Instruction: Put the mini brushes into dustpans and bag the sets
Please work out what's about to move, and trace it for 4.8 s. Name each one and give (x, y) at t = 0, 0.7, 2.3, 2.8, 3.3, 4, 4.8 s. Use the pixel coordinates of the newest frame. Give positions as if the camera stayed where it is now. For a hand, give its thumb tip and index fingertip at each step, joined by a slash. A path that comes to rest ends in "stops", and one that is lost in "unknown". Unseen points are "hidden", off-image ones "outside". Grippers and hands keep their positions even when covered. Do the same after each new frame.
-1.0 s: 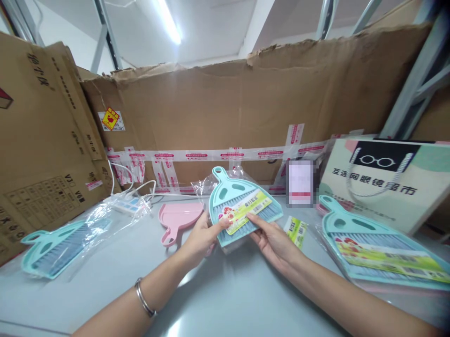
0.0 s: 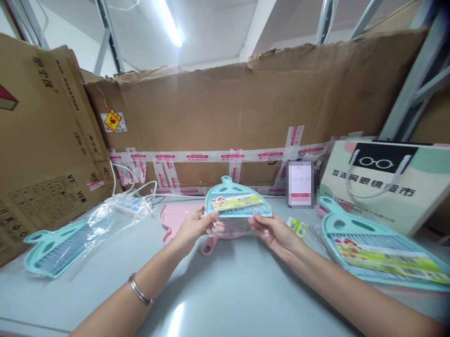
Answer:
pink dustpan: (177, 215) (177, 215) (177, 215) (177, 215) (179, 213) (184, 201) (274, 276)
teal dustpan: (235, 200) (228, 190) (247, 199) hidden hidden (383, 247) (383, 247)
teal mini brush: (232, 194) (226, 183) (244, 192) hidden hidden (371, 234) (371, 234)
green paper label: (236, 202) (230, 197) (250, 212) hidden hidden (403, 267) (403, 267)
clear plastic bag: (234, 208) (226, 193) (246, 202) hidden hidden (413, 282) (413, 282)
left hand: (220, 210)/(220, 207) (207, 206)/(210, 204) (221, 220)/(220, 212) (206, 205)/(207, 203) (191, 220)/(192, 220) (174, 213)/(184, 216) (221, 246)/(213, 240)
right hand: (251, 213)/(257, 211) (252, 228)/(258, 186) (265, 196)/(269, 192) unknown

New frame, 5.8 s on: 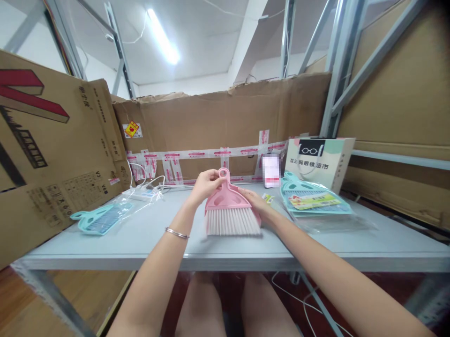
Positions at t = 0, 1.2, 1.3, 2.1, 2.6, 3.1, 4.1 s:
pink dustpan: (236, 204) (226, 207) (226, 207) (224, 210) (225, 210) (225, 213) (223, 205)
pink mini brush: (229, 208) (225, 203) (226, 204) (223, 206) (225, 206) (224, 209) (222, 201)
green paper label: (268, 198) (268, 198) (268, 198) (268, 198) (268, 198) (268, 198) (255, 206)
left hand: (226, 177)/(224, 179) (218, 185)/(221, 190) (218, 185)/(221, 190) (220, 187)/(220, 190) (217, 185)/(219, 197) (224, 195)/(219, 198) (219, 189)/(217, 194)
right hand: (238, 189)/(232, 192) (219, 182)/(226, 189) (219, 182)/(228, 189) (217, 186)/(222, 191) (222, 184)/(223, 194) (223, 184)/(225, 193) (253, 202)/(260, 195)

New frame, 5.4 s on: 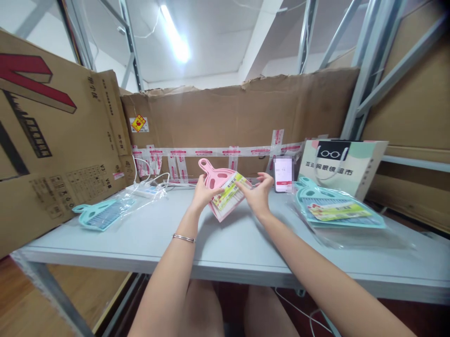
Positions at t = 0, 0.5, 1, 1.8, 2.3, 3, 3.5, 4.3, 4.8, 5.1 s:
pink dustpan: (224, 191) (230, 192) (233, 188) (222, 207) (227, 206) (232, 186) (225, 191) (223, 188) (227, 180) (229, 173)
pink mini brush: (221, 185) (226, 188) (229, 184) (218, 205) (223, 202) (229, 183) (223, 188) (221, 184) (225, 176) (227, 170)
green paper label: (229, 194) (235, 191) (237, 188) (230, 203) (230, 198) (236, 191) (230, 196) (227, 189) (230, 181) (234, 175)
clear plastic bag: (142, 198) (142, 198) (170, 210) (190, 193) (207, 189) (222, 177) (224, 186) (224, 188) (228, 183) (231, 179)
left hand: (224, 190)/(210, 175) (189, 180)/(177, 177) (183, 221)/(181, 220) (197, 196)/(200, 199) (222, 199)/(222, 202) (211, 183)/(193, 176) (225, 200)/(221, 193) (219, 194)/(216, 192) (210, 199)/(213, 180) (219, 205)/(221, 182)
right hand: (237, 184)/(257, 175) (235, 187)/(238, 183) (238, 185)/(240, 181) (226, 199)/(225, 195) (226, 195)/(225, 192) (235, 188)/(237, 183) (236, 187)/(238, 188) (238, 195)/(239, 190) (240, 190)/(244, 185) (244, 186)/(248, 181)

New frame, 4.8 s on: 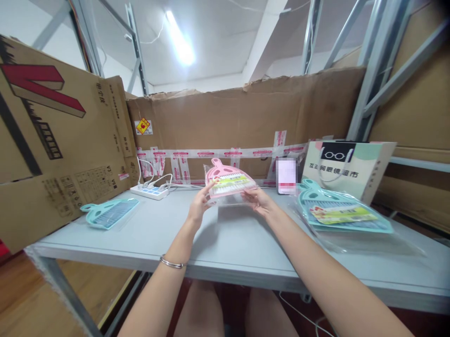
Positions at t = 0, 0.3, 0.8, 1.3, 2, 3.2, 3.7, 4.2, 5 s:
pink dustpan: (228, 182) (230, 175) (221, 180) (227, 185) (226, 189) (250, 184) (236, 186) (230, 193) (187, 189)
pink mini brush: (226, 178) (228, 171) (221, 176) (225, 179) (221, 186) (247, 181) (233, 182) (227, 188) (226, 195)
green paper label: (230, 183) (235, 177) (221, 185) (228, 192) (230, 191) (253, 185) (247, 190) (237, 192) (226, 188)
clear plastic bag: (227, 185) (231, 181) (221, 182) (226, 188) (233, 197) hidden (170, 198) stops
left hand: (210, 201)/(214, 182) (219, 206)/(221, 184) (210, 192)/(203, 183) (216, 209)/(211, 198) (216, 181)/(210, 179) unknown
right hand: (241, 192)/(245, 187) (245, 188)/(249, 183) (239, 191)/(243, 181) (247, 196)/(250, 185) (249, 184)/(252, 177) (257, 191)/(261, 186) (246, 195)/(243, 187) (245, 181)/(243, 179) (232, 202)/(227, 203)

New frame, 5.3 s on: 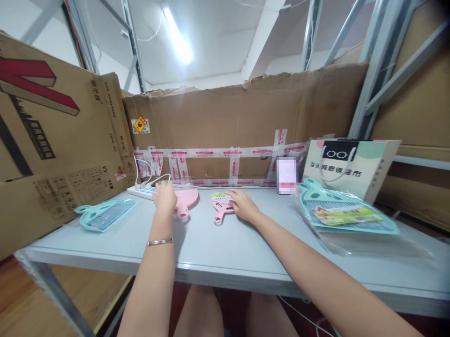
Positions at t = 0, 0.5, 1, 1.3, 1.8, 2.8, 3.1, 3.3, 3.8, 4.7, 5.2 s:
teal dustpan: (343, 211) (343, 211) (343, 211) (343, 211) (333, 209) (228, 186) (264, 180) (273, 173) (229, 183) (180, 189) (183, 194)
teal mini brush: (337, 204) (337, 204) (337, 204) (337, 204) (328, 203) (223, 181) (267, 175) (275, 167) (226, 180) (219, 187) (223, 201)
green paper label: (221, 198) (226, 196) (247, 193) (256, 195) (266, 197) stops
green paper label: (347, 216) (347, 216) (347, 216) (347, 216) (340, 217) (230, 185) (267, 196) (268, 208) stops
clear plastic bag: (346, 217) (346, 217) (346, 217) (346, 217) (337, 217) (230, 190) (187, 180) (184, 190) (171, 198) (171, 198) hidden
left hand: (182, 196)/(182, 188) (225, 227)/(232, 225) (225, 228)/(225, 231) (226, 219)/(226, 213) (230, 206)/(232, 201) (211, 178)/(211, 183) (173, 179)/(171, 183) (182, 182)/(164, 170) (213, 180)/(210, 167) (181, 194)/(186, 191) (179, 187)/(185, 183)
right hand: (231, 203)/(223, 196) (235, 198)/(231, 196) (240, 198)/(241, 195) (252, 190)/(254, 187) (368, 208)/(371, 214) (235, 189)/(244, 188) (272, 180)/(278, 176) (283, 175)/(279, 170) (246, 178)/(249, 176) (227, 201)/(218, 198) (304, 190)/(298, 188)

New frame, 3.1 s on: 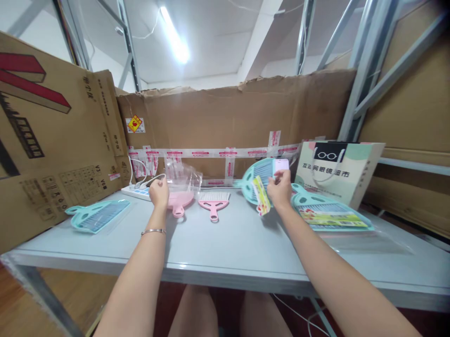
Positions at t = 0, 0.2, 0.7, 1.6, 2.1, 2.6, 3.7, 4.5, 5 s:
teal dustpan: (259, 181) (268, 174) (225, 184) (176, 189) (179, 194) (169, 194) stops
teal mini brush: (262, 175) (269, 168) (221, 181) (215, 188) (218, 201) stops
teal dustpan: (327, 214) (327, 214) (327, 214) (327, 214) (327, 214) (320, 206) (236, 187) (240, 186) (230, 194)
teal mini brush: (321, 208) (321, 208) (321, 208) (321, 208) (321, 208) (316, 200) (231, 183) (235, 182) (231, 185)
green paper label: (261, 196) (261, 208) stops
green paper label: (334, 220) (334, 220) (334, 220) (334, 220) (334, 220) (323, 214) (245, 181) (249, 179) (289, 207)
clear plastic bag: (183, 180) (180, 191) (167, 198) (167, 198) hidden hidden hidden hidden hidden
clear plastic bag: (333, 222) (333, 222) (333, 222) (333, 222) (333, 222) (323, 214) (210, 182) (145, 186) (145, 186)
left hand: (169, 179)/(167, 183) (178, 182)/(159, 170) (208, 180)/(206, 168) (177, 194)/(182, 191) (175, 187)/(181, 183) (184, 180)/(192, 178) (191, 173)/(190, 182) (218, 182)/(218, 173) (223, 188)/(219, 178)
right hand: (267, 180)/(273, 176) (277, 176)/(274, 171) (242, 178)/(245, 176) (222, 201)/(214, 198) (297, 190)/(291, 188) (343, 201)/(345, 204) (245, 184)/(252, 182) (252, 179)/(258, 176) (230, 191)/(228, 183)

